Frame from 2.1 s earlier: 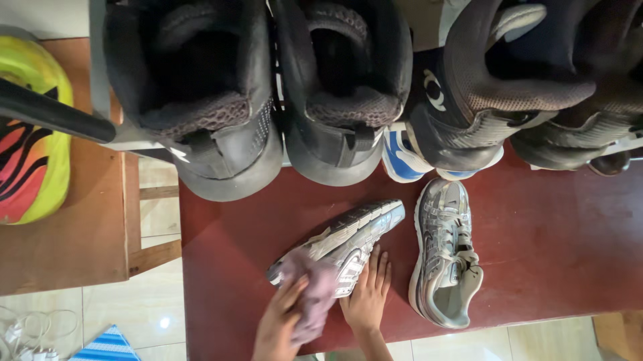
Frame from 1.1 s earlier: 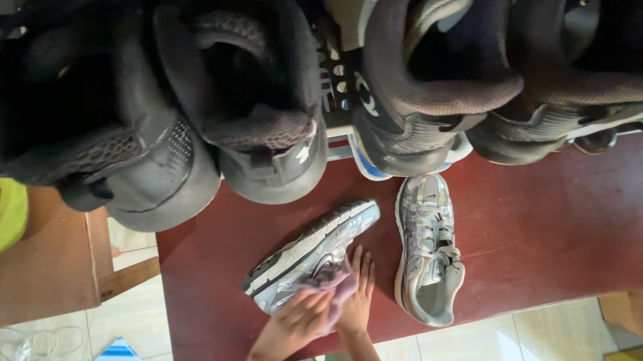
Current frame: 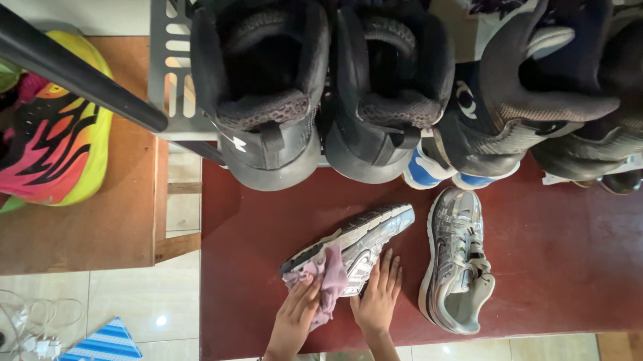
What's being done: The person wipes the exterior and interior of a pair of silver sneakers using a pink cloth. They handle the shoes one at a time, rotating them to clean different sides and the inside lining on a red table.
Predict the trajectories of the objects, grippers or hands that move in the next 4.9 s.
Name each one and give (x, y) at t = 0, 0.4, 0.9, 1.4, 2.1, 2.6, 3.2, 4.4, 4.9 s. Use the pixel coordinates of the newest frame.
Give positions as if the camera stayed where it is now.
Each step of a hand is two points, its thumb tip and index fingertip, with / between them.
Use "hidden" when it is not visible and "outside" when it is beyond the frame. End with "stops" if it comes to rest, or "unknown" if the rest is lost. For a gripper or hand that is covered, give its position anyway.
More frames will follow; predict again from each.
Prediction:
pink cloth: (325, 280) (328, 295) (351, 273) (309, 309) (357, 264) (361, 302) (404, 254) (381, 235) (355, 253)
left hand: (314, 303)/(316, 298) (333, 324)/(324, 313) (356, 297)/(358, 285) (311, 330)/(307, 321) (379, 287)/(384, 268) (372, 322)/(366, 311) (337, 307)/(320, 273) (323, 299)/(302, 267) (320, 300)/(302, 268)
right hand: (351, 283)/(381, 255) (355, 286)/(381, 256) (354, 281)/(379, 256) (350, 283)/(381, 257) (359, 281)/(381, 257) (361, 284)/(374, 265) (412, 265)/(426, 248) (384, 247)/(374, 240) (342, 267)/(349, 253)

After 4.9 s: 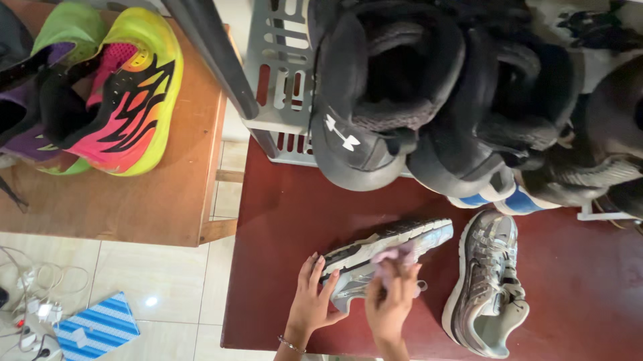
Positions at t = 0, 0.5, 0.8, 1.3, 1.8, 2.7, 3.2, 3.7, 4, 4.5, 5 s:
pink cloth: (394, 264) (400, 283) (408, 282) (419, 277) (414, 304) (425, 297) (436, 297) (379, 277) (344, 297) (429, 253) (379, 289)
right hand: (379, 276)/(389, 264) (372, 296)/(393, 283) (385, 295)/(410, 284) (386, 286)/(422, 273) (403, 315)/(414, 300) (419, 307)/(434, 293) (422, 307)/(444, 295) (367, 288)/(375, 274) (354, 309)/(348, 298) (430, 271)/(427, 261) (385, 310)/(377, 296)

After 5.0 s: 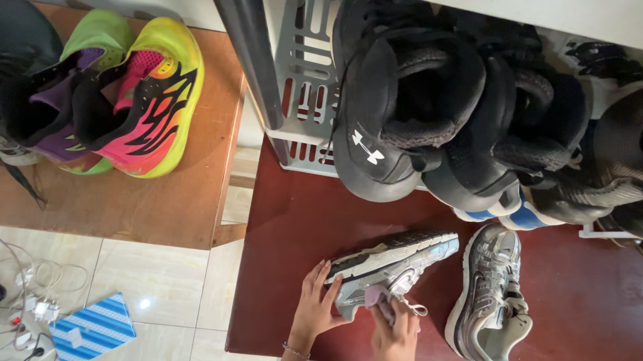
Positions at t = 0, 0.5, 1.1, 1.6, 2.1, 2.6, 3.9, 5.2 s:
pink cloth: (378, 298) (346, 316) (394, 277) (371, 299) (375, 304) (370, 299) (373, 298) (377, 286)
right hand: (383, 319)/(375, 305) (343, 328)/(340, 308) (389, 295)/(394, 281) (353, 307)/(368, 295) (360, 307)/(371, 293) (357, 306)/(366, 295) (359, 304)/(367, 293) (374, 297)/(377, 289)

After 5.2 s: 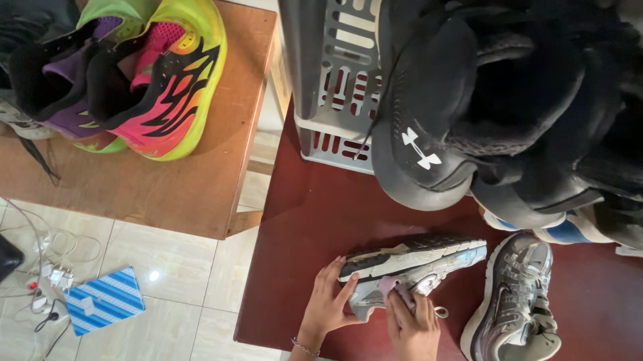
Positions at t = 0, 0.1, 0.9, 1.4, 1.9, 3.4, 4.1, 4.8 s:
pink cloth: (393, 290) (396, 289) (444, 293) (447, 294) (447, 293) (439, 294) stops
right hand: (388, 302)/(392, 293) (392, 301)/(395, 292) (429, 302)/(448, 287) (430, 301)/(452, 288) (431, 300)/(451, 287) (426, 303)/(437, 289) (429, 303)/(444, 287) (418, 302)/(434, 285)

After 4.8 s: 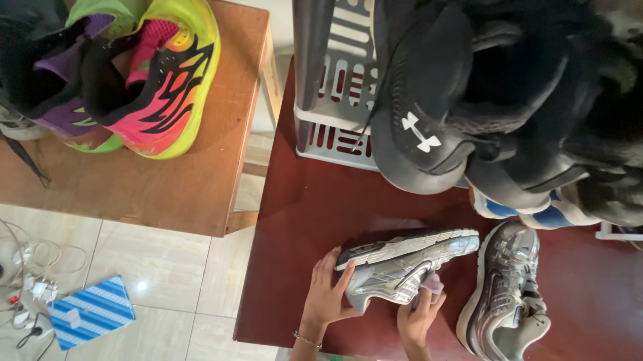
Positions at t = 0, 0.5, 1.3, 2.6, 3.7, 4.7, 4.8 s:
pink cloth: (431, 286) (418, 304) (406, 272) (405, 281) (365, 288) (422, 226) (426, 227)
silver sneaker: (400, 266) (379, 252) (373, 255) (380, 261) (381, 254) stops
left hand: (367, 300)/(353, 261) (341, 282)/(319, 243) (358, 286)/(331, 260) (334, 286)/(305, 249) (330, 283)/(305, 243) stops
right hand: (412, 296)/(426, 278) (413, 318)/(419, 305) (386, 280)/(400, 265) (394, 284)/(425, 262) (373, 299)/(368, 286) (420, 251)/(427, 226) (420, 256)/(429, 230)

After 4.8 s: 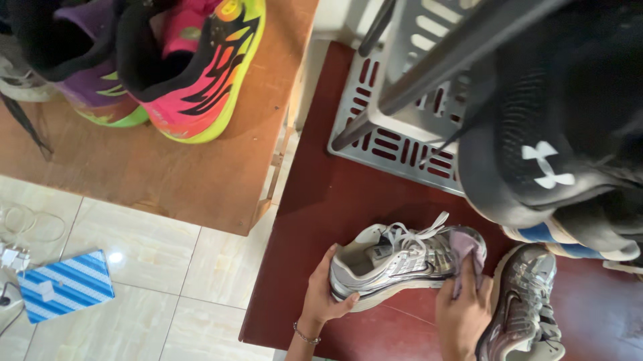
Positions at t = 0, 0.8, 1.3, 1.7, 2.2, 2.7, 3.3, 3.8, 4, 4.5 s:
pink cloth: (465, 250) (452, 305) (429, 325) (437, 323) (473, 276) (469, 289) (444, 324) (477, 355) (427, 357) (437, 350)
silver sneaker: (402, 262) (397, 282) (412, 281) (408, 279) (419, 274) (412, 275) (415, 286) (372, 314) (372, 313) (376, 316)
left hand: (358, 293)/(334, 246) (367, 318)/(364, 275) (391, 327)/(376, 285) (390, 334)/(368, 300) (471, 320)/(455, 280) (450, 321)/(442, 280) (442, 350)/(456, 314) (355, 356)/(360, 324) (356, 349)/(359, 327) (354, 349)/(355, 328)
right hand: (455, 279)/(468, 254) (425, 318)/(453, 309) (418, 334)/(432, 316) (427, 336)/(447, 319) (469, 302)/(478, 281) (458, 311)/(471, 295) (430, 335)/(446, 323) (460, 360)/(486, 349) outside/(446, 354) (432, 358)/(436, 349)

